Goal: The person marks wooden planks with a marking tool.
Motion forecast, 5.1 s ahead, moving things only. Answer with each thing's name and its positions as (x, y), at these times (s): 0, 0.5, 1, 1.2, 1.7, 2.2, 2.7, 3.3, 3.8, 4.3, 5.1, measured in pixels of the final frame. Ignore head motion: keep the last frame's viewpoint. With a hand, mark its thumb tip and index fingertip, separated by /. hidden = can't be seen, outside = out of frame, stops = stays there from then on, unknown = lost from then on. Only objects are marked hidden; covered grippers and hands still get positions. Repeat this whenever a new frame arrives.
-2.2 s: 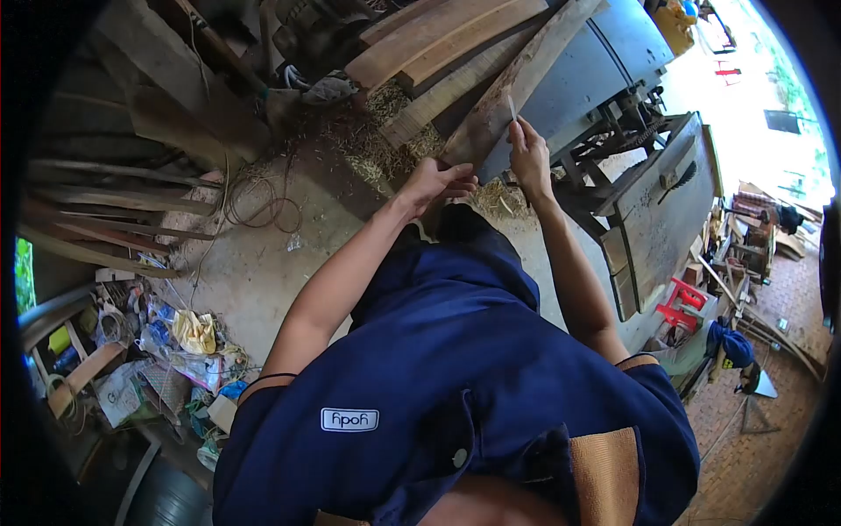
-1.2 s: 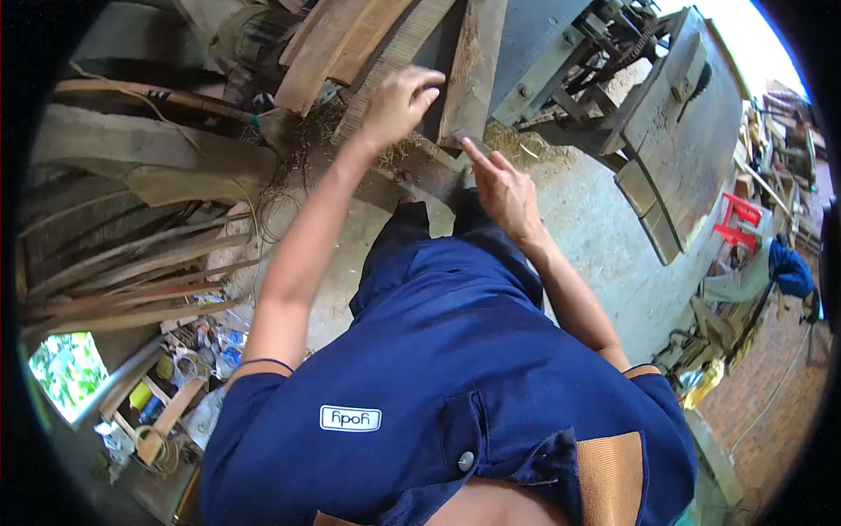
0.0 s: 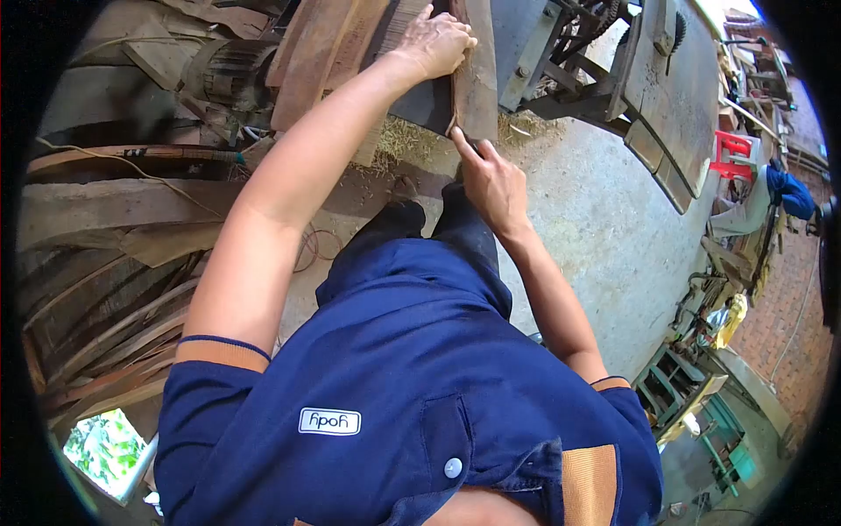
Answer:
curved wooden plank with rough bark edge: (476, 39) (476, 38) (474, 35) (474, 35) (473, 35) (472, 27) (474, 17) (464, 24) (465, 24) (467, 15) (469, 3)
small metal marking blade: (453, 129) (461, 121) (464, 109) (462, 113) (465, 113) (469, 108) (492, 55) (451, 95) (444, 88) (446, 81) (453, 76)
left hand: (455, 52)/(470, 40) (449, 42)/(470, 41) (447, 102)/(445, 92) (448, 98)/(443, 97) (465, 135)/(446, 131) (464, 132)/(444, 114) (470, 104)/(441, 100) (448, 146)/(423, 145) (450, 134)/(437, 136) stops
right hand: (471, 161)/(455, 129) (481, 150)/(464, 122) (477, 135)/(468, 110) (479, 140)/(470, 114) (485, 141)/(468, 112) (482, 131)/(468, 104) (501, 80)/(493, 54) (488, 113)/(458, 90) (484, 111)/(448, 93) (481, 101)/(446, 79) (480, 98)/(445, 78)

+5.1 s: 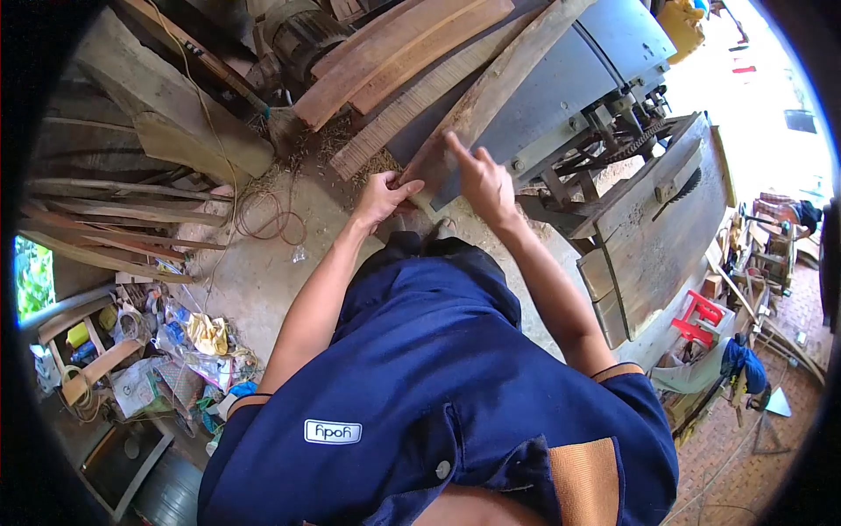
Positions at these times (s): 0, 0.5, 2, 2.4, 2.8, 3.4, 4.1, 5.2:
curved wooden plank with rough bark edge: (497, 87) (483, 97) (491, 88) (489, 91) (489, 87) (491, 88) (485, 103) (485, 99)
small metal marking blade: (449, 142) (420, 171) (434, 136) (410, 166) (414, 162) (414, 153) (410, 181) (412, 168)
left hand: (422, 182)/(415, 185) (415, 186)/(407, 178) (414, 184)/(406, 179) (412, 178)/(405, 174) (412, 180)/(405, 175) (411, 172)/(404, 173) (404, 182)/(402, 180) (406, 181)/(406, 180)
right hand: (463, 170)/(442, 140) (451, 186)/(426, 158) (460, 166)/(437, 137) (440, 188)/(415, 161) (453, 174)/(428, 149) (445, 175)/(424, 148) (439, 193)/(415, 167) (441, 192)/(417, 166)

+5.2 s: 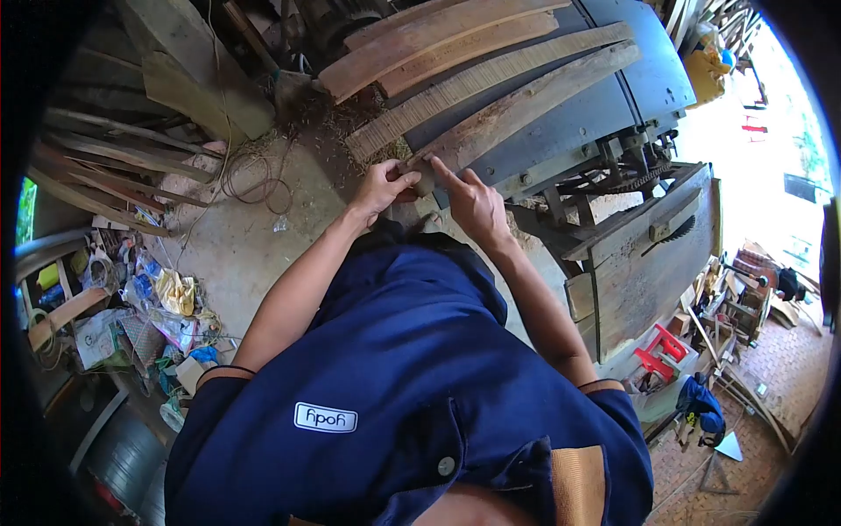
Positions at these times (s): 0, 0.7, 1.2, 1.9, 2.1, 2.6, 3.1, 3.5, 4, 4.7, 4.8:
small metal marking blade: (428, 162) (429, 173) (477, 142) (452, 152) (482, 130) (440, 154) (440, 148) (439, 158) stops
right hand: (453, 191)/(434, 161) (453, 188)/(441, 156) (485, 175)/(472, 144) (475, 173)/(461, 142) (492, 162)/(478, 134) (473, 166)/(456, 142) (464, 175)/(446, 149) stops

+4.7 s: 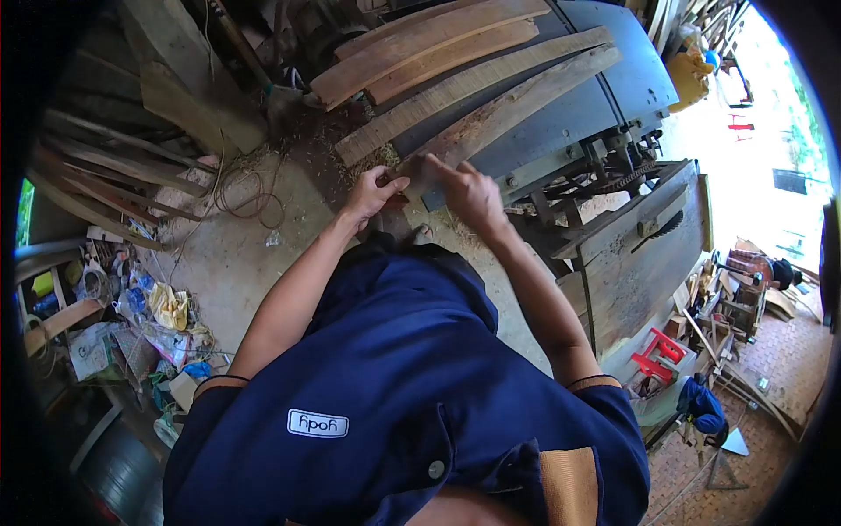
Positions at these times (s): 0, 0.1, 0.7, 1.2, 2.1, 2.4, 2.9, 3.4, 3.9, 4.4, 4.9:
curved wooden plank with rough bark edge: (497, 116) (497, 116) (502, 113) (506, 116) (507, 115) (505, 116) (506, 114) (507, 114) (505, 110) (478, 130) (477, 129)
small metal marking blade: (424, 164) (426, 161) (462, 142) (466, 143) (464, 140) (461, 140) (489, 121) (480, 125) (494, 106) (499, 111) (507, 110)
left hand: (408, 177)/(402, 178) (408, 177)/(402, 177) (407, 179)/(401, 180) (416, 188)/(409, 190) (418, 187)/(410, 189) (417, 185)/(410, 185) (417, 181)/(408, 182) (418, 182)/(410, 184) (417, 181)/(410, 183) (385, 195)/(379, 196) (415, 189)/(410, 151)
right hand: (446, 181)/(428, 159) (449, 180)/(431, 156) (477, 164)/(464, 139) (483, 163)/(471, 136) (483, 159)/(474, 131) (482, 159)/(471, 131) (498, 145)/(487, 120) (498, 141)/(482, 119) (503, 127)/(490, 105) (510, 131)/(503, 112) (510, 130)/(504, 111)

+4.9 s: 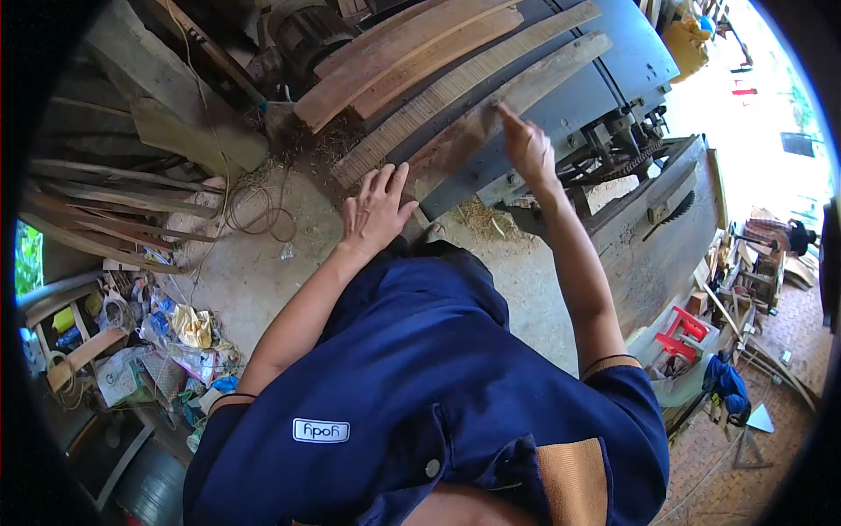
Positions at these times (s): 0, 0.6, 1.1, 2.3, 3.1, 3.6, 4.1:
small metal marking blade: (498, 108) (470, 118) (497, 100) (496, 101) (476, 118) (521, 101) (477, 116)
left hand: (412, 202)/(402, 164) (443, 184)/(428, 135) stops
right hand: (504, 129)/(496, 108) (489, 129)/(479, 109) (504, 124)/(489, 102) (501, 121)/(492, 104) (495, 136)/(482, 117) (523, 118)/(513, 100) (500, 131)/(486, 112)

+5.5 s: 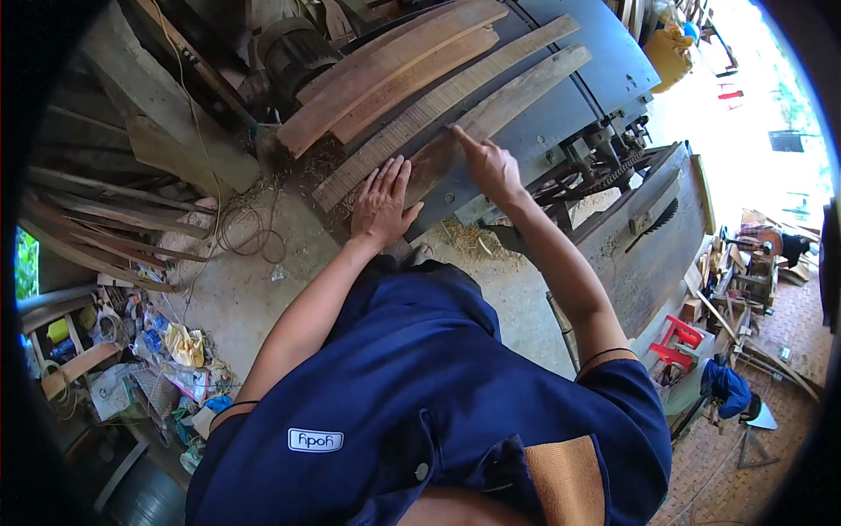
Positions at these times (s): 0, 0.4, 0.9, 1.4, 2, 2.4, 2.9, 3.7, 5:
small metal marking blade: (453, 129) (469, 117) (456, 128) (424, 155) (483, 122) (457, 140) (488, 113) (469, 126) (500, 103)
left hand: (420, 202)/(408, 158) (420, 201)/(408, 158) (420, 199)/(407, 157) (398, 228)/(384, 182) (431, 194)/(424, 153) stops
right hand: (478, 141)/(461, 120) (481, 139)/(463, 118) (479, 136)/(462, 121) (446, 174)/(427, 150) (494, 145)/(480, 121) (487, 153)/(467, 131) (503, 133)/(487, 115) (491, 140)/(477, 122) (509, 124)/(499, 106)

